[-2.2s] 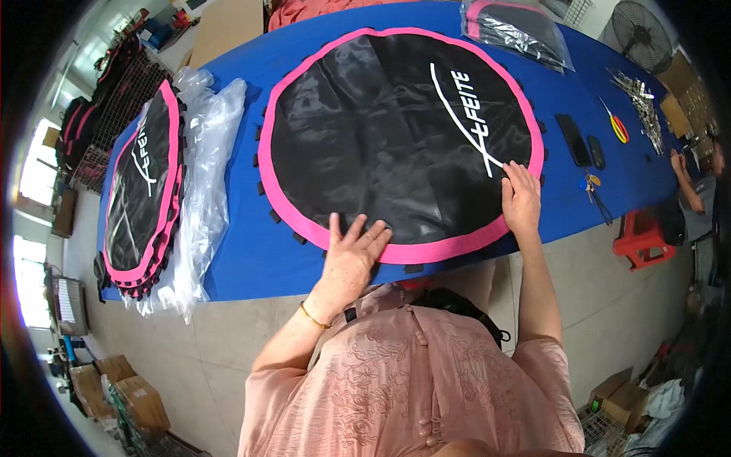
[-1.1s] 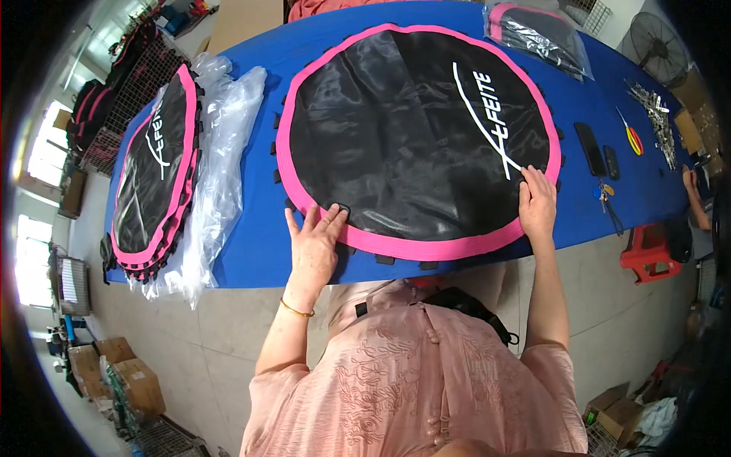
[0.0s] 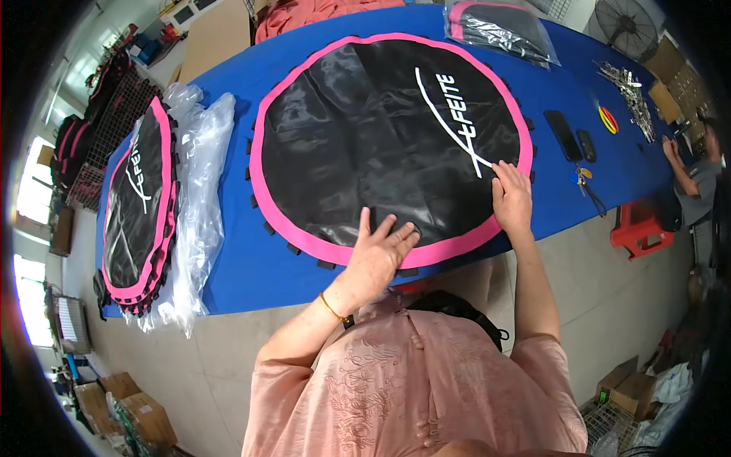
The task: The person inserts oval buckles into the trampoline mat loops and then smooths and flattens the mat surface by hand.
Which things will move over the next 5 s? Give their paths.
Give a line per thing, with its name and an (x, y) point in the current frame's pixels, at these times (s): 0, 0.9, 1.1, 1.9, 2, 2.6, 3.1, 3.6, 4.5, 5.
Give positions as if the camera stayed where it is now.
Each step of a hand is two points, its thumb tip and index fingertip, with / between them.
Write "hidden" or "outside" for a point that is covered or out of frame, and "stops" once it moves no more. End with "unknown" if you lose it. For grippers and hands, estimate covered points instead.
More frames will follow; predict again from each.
left hand: (397, 254)/(414, 232) (385, 245)/(403, 224) (406, 250)/(424, 230) (399, 230)/(416, 208) (386, 228)/(404, 205) (382, 258)/(403, 237) (377, 258)/(388, 232) (388, 269)/(405, 242) (436, 197)/(441, 173) (362, 162)/(360, 141)

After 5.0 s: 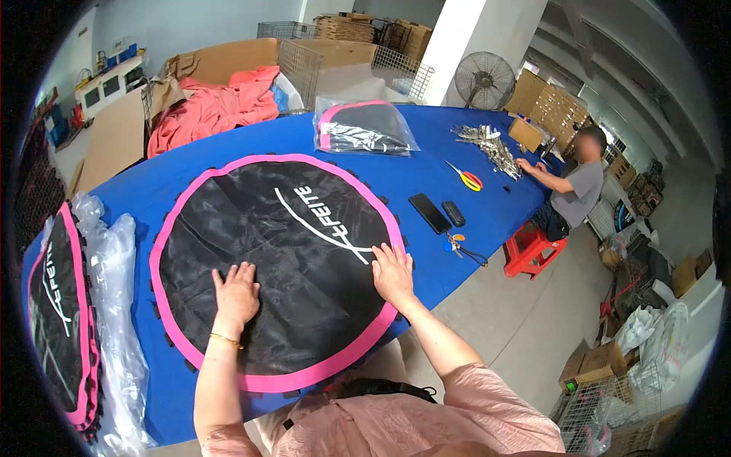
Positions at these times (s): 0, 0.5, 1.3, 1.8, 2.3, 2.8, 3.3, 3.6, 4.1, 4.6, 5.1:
left hand: (257, 286)/(251, 265) (282, 349)/(274, 323) (306, 363)/(301, 337) (252, 305)/(245, 285) (268, 271)/(261, 255) (284, 255)/(278, 239) (231, 261)/(223, 246) (233, 286)/(227, 271) (217, 304)/(209, 287) (247, 288)/(241, 271) (255, 255)/(250, 240)

